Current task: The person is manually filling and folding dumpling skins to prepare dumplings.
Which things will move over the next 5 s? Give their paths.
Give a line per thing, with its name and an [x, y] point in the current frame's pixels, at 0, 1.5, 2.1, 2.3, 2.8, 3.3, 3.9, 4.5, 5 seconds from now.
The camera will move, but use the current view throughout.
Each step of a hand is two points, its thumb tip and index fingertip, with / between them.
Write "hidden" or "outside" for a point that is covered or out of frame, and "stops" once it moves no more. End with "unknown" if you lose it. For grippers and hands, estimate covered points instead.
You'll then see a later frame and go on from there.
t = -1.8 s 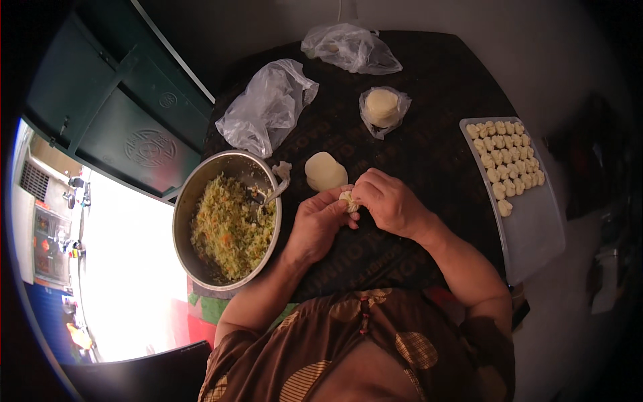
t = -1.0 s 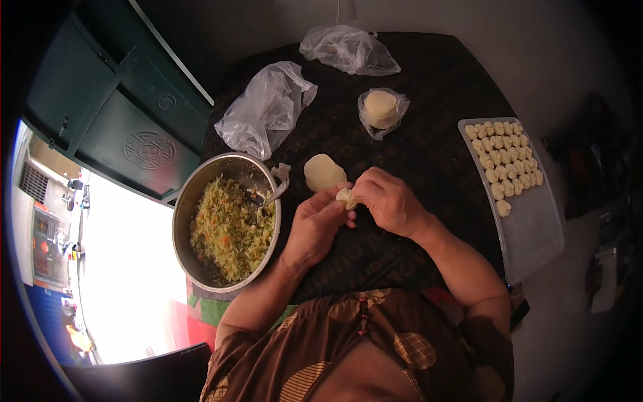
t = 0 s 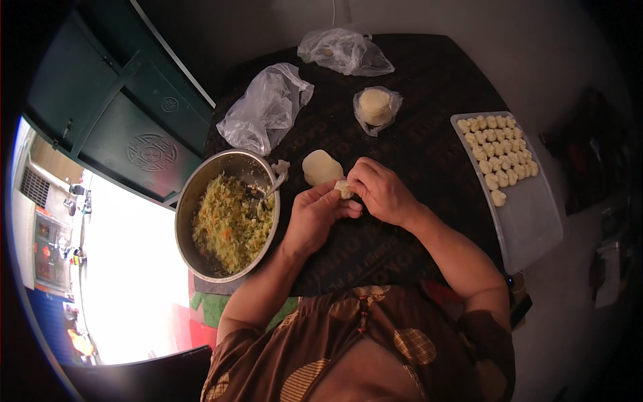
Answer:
pleated dumpling: [345, 189] [342, 178] [344, 189] [345, 192] [350, 192] [424, 193] [507, 190] [503, 191] [508, 196]
left hand: [336, 190]/[350, 183] [329, 179]/[343, 170] [335, 188]/[351, 181] [336, 191]/[353, 186] [338, 190]/[353, 189] [328, 187]/[342, 186] [323, 186]/[338, 188] [326, 186]/[341, 188] [353, 195]/[358, 191]
right hand: [353, 182]/[357, 181] [347, 186]/[341, 171] [349, 197]/[347, 184] [350, 200]/[349, 189] [357, 200]/[355, 187] [430, 203]/[438, 193] [505, 194]/[512, 195] [507, 198]/[512, 194] [428, 178]/[433, 163]

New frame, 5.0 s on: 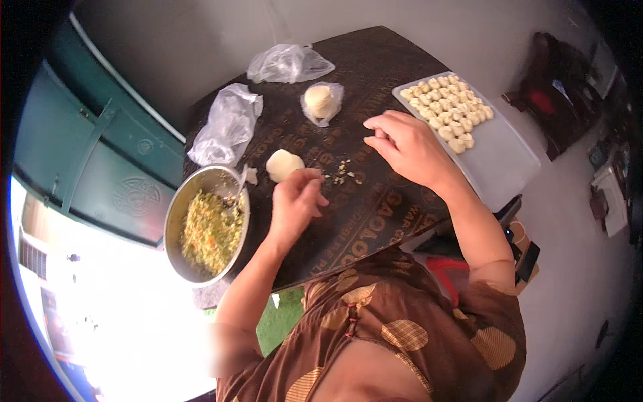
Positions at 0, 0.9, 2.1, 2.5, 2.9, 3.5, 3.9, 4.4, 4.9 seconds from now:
round dumpling wrapper: [282, 164] [282, 164] [282, 164] [282, 164] [282, 164] [289, 161] [307, 159] [306, 171] [308, 174]
left hand: [314, 180]/[319, 176] [336, 209]/[341, 196] [361, 194]/[327, 159] [356, 186]/[360, 168] [346, 206]/[349, 190] [302, 177]/[306, 164] [309, 171]/[288, 152] [300, 168]/[304, 167] [301, 172]/[305, 172]
right hand: [372, 140]/[372, 126] [321, 135]/[323, 131] [329, 125]/[325, 115] [338, 118]/[335, 112] [317, 151]/[316, 148] [303, 154]/[308, 152] [313, 146]/[311, 144] [309, 163]/[312, 165] [310, 163]/[314, 166]

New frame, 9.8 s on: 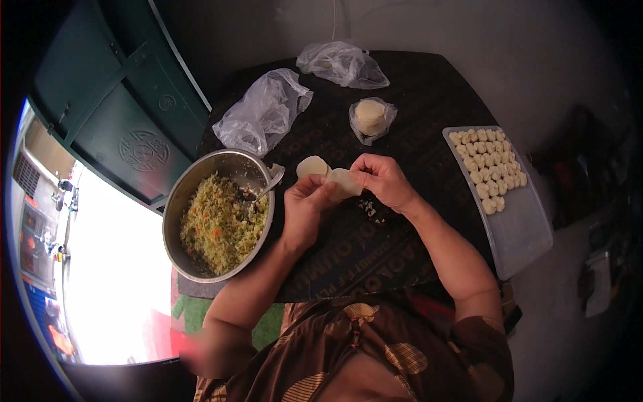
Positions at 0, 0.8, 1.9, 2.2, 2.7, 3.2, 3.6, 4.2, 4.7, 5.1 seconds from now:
round dumpling wrapper: [343, 184] [346, 197] [342, 191] [343, 196] [343, 193] [341, 201] [345, 204] [350, 211] [365, 233] [279, 259]
left hand: [330, 183]/[331, 182] [334, 186]/[336, 184] [332, 185]/[333, 184] [331, 186]/[334, 188] [338, 190]/[338, 191] [337, 190]/[336, 186] [344, 201]/[342, 194] [351, 206]/[352, 201] [372, 230]/[376, 226] [272, 254]/[280, 242]
right hand: [350, 173]/[351, 177] [345, 181]/[346, 184] [344, 180]/[343, 182] [344, 181]/[349, 185] [347, 181]/[349, 185] [344, 185]/[347, 189] [345, 183]/[349, 185] [343, 195]/[345, 192] [335, 182]/[330, 166] [266, 190]/[263, 175]

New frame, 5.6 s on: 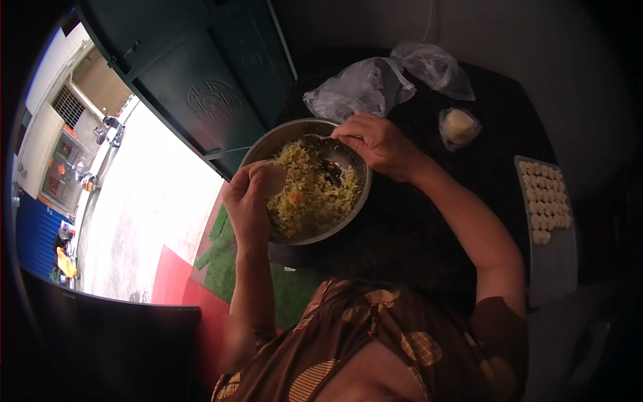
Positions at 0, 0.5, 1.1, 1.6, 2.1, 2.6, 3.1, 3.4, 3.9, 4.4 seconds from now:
round dumpling wrapper: [268, 179] [271, 180] [274, 183] [278, 184] [310, 187] [305, 185] [304, 184] [304, 180] [396, 214] [429, 191]
metal spoon: [332, 139] [353, 150] [362, 173] [371, 165] [349, 167] [353, 169] [355, 172] [356, 173] [362, 176] [362, 176]
left hand: [260, 170]/[268, 165] [259, 171]/[267, 167] [263, 172]/[269, 168] [261, 171]/[271, 168] [295, 180]/[306, 171] [292, 181]/[304, 168] [294, 183]/[303, 165] [292, 182]/[301, 162] [378, 209]/[398, 192] [422, 187]/[432, 177]
right hand: [342, 140]/[337, 136] [355, 153]/[348, 152] [369, 168]/[363, 172] [389, 148]/[380, 154] [377, 153]/[366, 155] [390, 172]/[378, 169] [386, 174]/[374, 173] [372, 157]/[364, 162] [415, 155]/[403, 161] [444, 169]/[441, 170]

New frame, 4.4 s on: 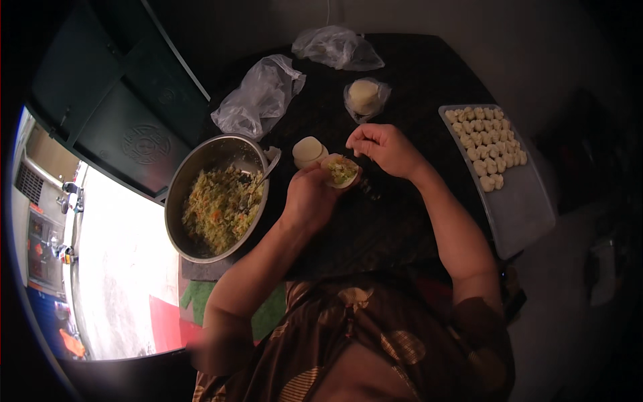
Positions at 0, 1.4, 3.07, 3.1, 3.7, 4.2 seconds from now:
left hand: [330, 170]/[342, 157] [329, 179]/[339, 166] [335, 182]/[341, 163] [336, 182]/[341, 164] [325, 180]/[332, 162] [329, 180]/[336, 165]
right hand: [351, 145]/[349, 147] [340, 175]/[338, 168] [348, 173]/[347, 165] [347, 176]/[346, 167] [353, 167]/[355, 160] [353, 167]/[357, 163]

